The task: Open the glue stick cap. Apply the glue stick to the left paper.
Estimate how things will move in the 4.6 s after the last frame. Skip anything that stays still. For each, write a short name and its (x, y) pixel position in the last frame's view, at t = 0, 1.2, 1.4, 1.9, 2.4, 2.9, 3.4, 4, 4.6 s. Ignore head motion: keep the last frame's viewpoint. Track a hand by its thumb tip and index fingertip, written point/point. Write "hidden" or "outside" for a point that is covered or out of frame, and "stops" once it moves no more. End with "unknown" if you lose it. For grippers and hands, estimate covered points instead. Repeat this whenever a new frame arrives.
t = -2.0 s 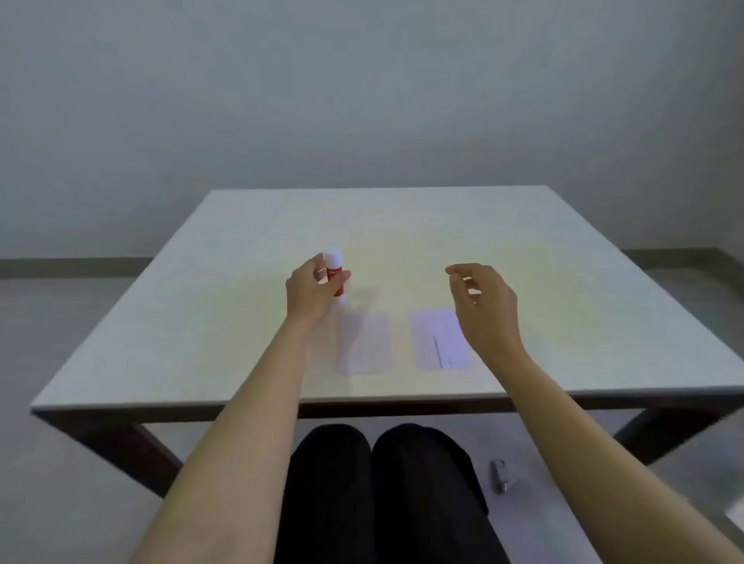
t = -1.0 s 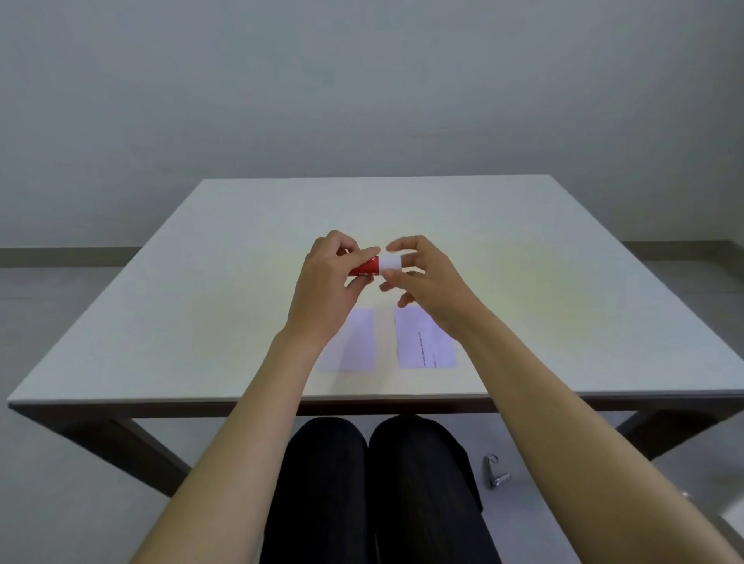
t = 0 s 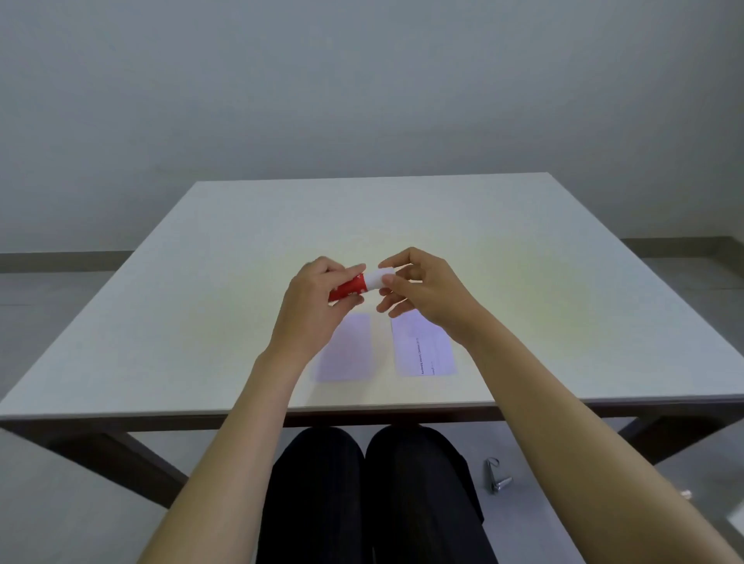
red glue stick: (350, 286) (339, 280) (342, 284) (347, 282) (342, 286) (342, 285) (344, 285) (341, 289) (398, 283)
white glue stick cap: (382, 278) (441, 279) stops
left hand: (357, 296)/(362, 262) (348, 274)/(337, 276) (345, 279)/(336, 273) (350, 274)/(342, 273) (348, 277)/(340, 276) (348, 276)/(340, 275) (348, 279)/(341, 279) (349, 283)/(342, 281) (327, 330)/(298, 275)
right hand: (386, 274)/(383, 272) (369, 279)/(352, 287) (369, 272)/(335, 309) (372, 296)/(367, 280) (368, 292)/(356, 300) (375, 278)/(359, 314) (377, 270)/(361, 314) (375, 279)/(362, 309) (409, 274)/(406, 281)

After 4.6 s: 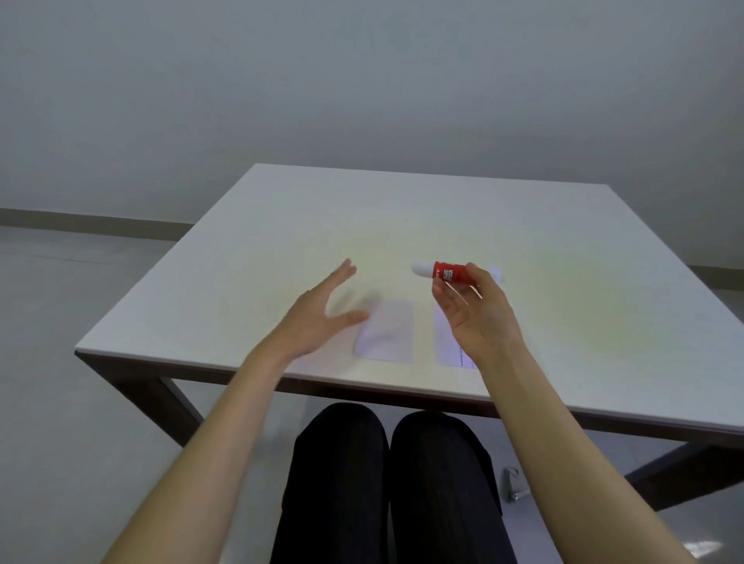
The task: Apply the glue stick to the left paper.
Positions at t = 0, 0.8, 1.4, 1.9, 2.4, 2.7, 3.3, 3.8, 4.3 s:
red glue stick: (449, 273) (379, 316) (413, 303) (431, 325) (405, 322) (429, 300) (405, 303) (416, 308) (424, 278)
left hand: (376, 309)/(351, 256) (373, 345)/(372, 291) (370, 346)/(368, 291) (370, 346)/(368, 291) (371, 347)/(369, 290) (370, 347)/(367, 290) (371, 351)/(366, 290) (371, 350)/(366, 288) (400, 284)/(393, 262)
right hand: (461, 266)/(457, 272) (379, 320)/(378, 312) (419, 304)/(414, 297) (439, 319)/(434, 316) (413, 313)/(408, 312) (438, 294)/(436, 291) (414, 294)/(411, 293) (423, 300)/(421, 298) (434, 280)/(421, 275)

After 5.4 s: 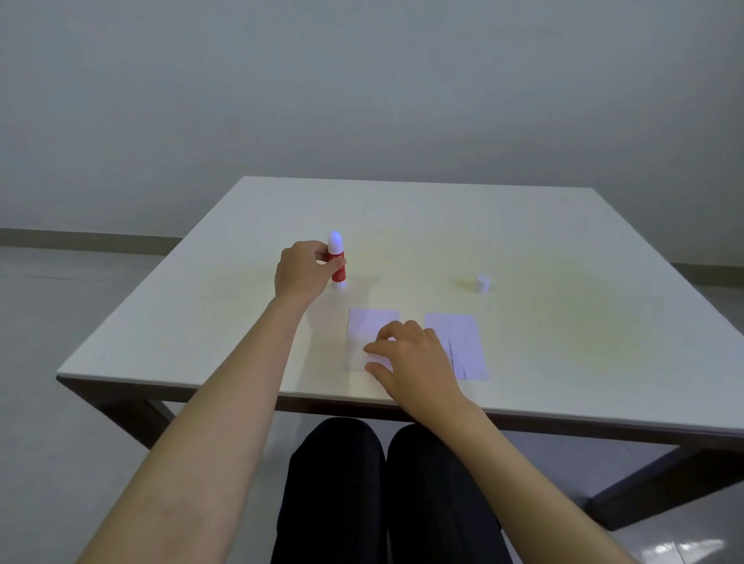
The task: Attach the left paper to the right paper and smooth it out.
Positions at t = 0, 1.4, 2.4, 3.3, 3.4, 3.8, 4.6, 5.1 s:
plain white paper slip: (370, 334) (427, 298) (462, 335) (464, 343) (465, 343) (466, 345) (414, 332) (414, 332)
left hand: (339, 257)/(337, 266) (410, 321)/(418, 332) (430, 342)/(425, 349) (426, 351)/(422, 357) (428, 350)/(422, 352) (444, 354)/(445, 315) (396, 351)/(398, 302) (400, 361)/(397, 302)
right hand: (370, 366)/(370, 354) (459, 310)/(455, 311) (482, 341)/(488, 351) (488, 354)/(487, 360) (487, 353)/(490, 358) (486, 352)/(492, 353) (388, 348)/(398, 314) (404, 338)/(408, 303)

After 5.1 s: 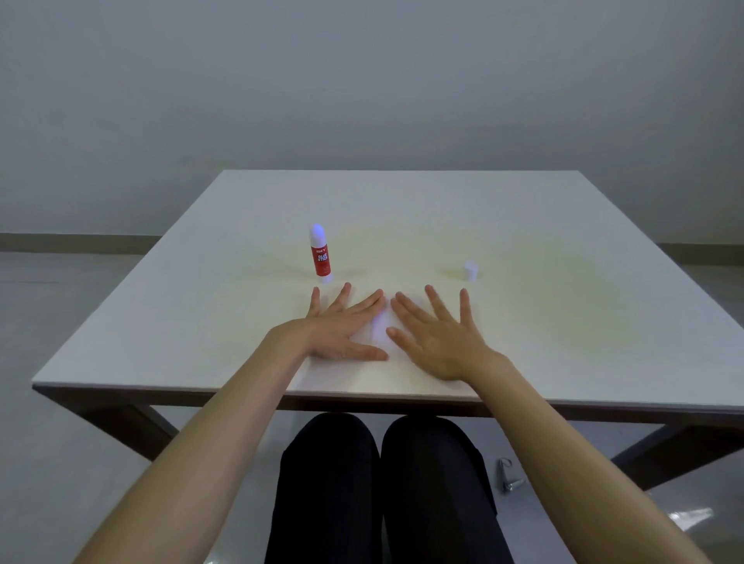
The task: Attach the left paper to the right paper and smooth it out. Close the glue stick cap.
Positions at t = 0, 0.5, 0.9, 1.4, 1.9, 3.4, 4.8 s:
red glue stick: (321, 256) (321, 256) (321, 256) (321, 256) (321, 256) (317, 252) (367, 249)
left hand: (388, 353)/(384, 294) (389, 355)/(383, 292) (387, 355)/(382, 293) (388, 357)/(383, 293) (386, 356)/(384, 292) (325, 251)/(326, 267) (373, 240)/(377, 238)
right hand: (391, 330)/(395, 294) (393, 340)/(402, 297) (403, 365)/(413, 310) (378, 382)/(382, 321) (364, 363)/(373, 309) (441, 310)/(439, 297) (372, 281)/(366, 291)

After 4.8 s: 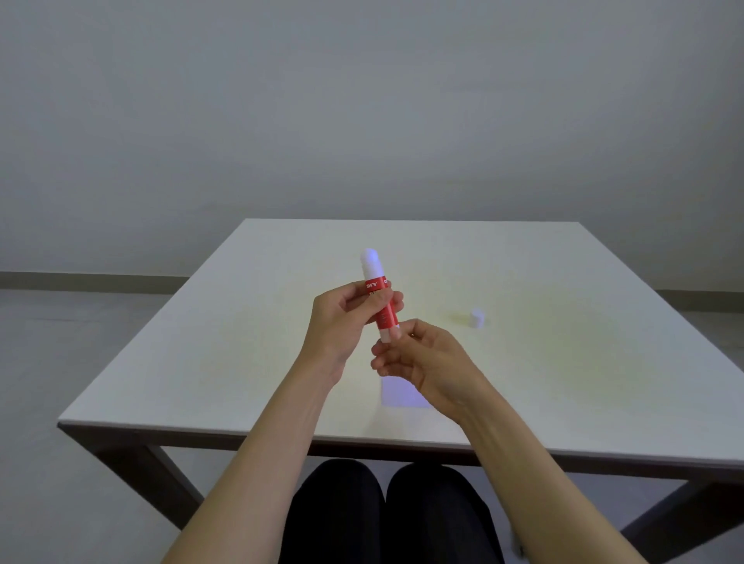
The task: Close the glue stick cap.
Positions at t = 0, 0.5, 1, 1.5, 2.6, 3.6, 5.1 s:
red glue stick: (381, 299) (386, 307) (383, 305) (381, 305) (384, 306) (366, 328) (382, 340)
white glue stick cap: (477, 319) (477, 319) (477, 319) (477, 319) (477, 319) (405, 321) (409, 334)
left hand: (387, 291)/(391, 289) (396, 301)/(395, 299) (398, 301)/(392, 300) (395, 301)/(387, 301) (392, 300)/(389, 297) (381, 336)/(385, 302) (398, 346)/(402, 328)
right hand: (386, 329)/(380, 338) (378, 340)/(387, 341) (391, 332)/(390, 341) (394, 329)/(394, 333) (399, 330)/(411, 330) (402, 324)/(401, 312) (409, 318)/(415, 342)

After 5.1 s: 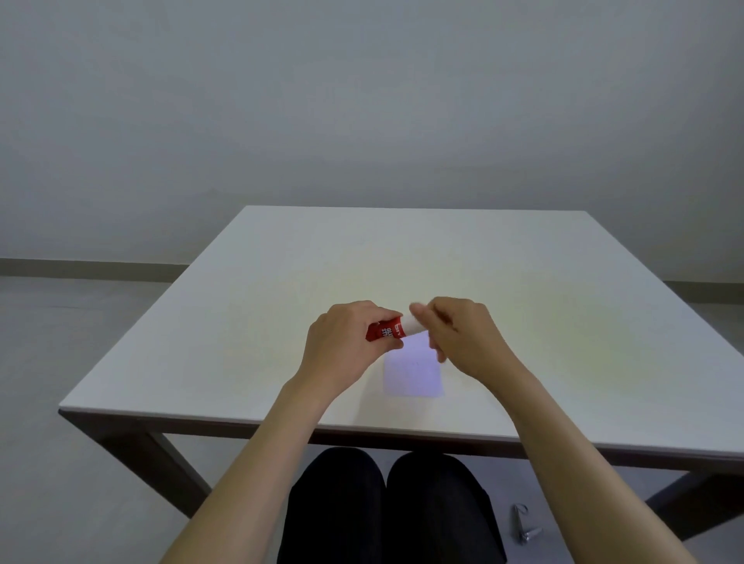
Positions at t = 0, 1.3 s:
red glue stick: (385, 329) (355, 298)
white glue stick cap: (413, 323) (354, 276)
left hand: (401, 335)/(405, 317) (367, 303)/(352, 292)
right hand: (413, 307)/(419, 331) (429, 339)/(419, 363)

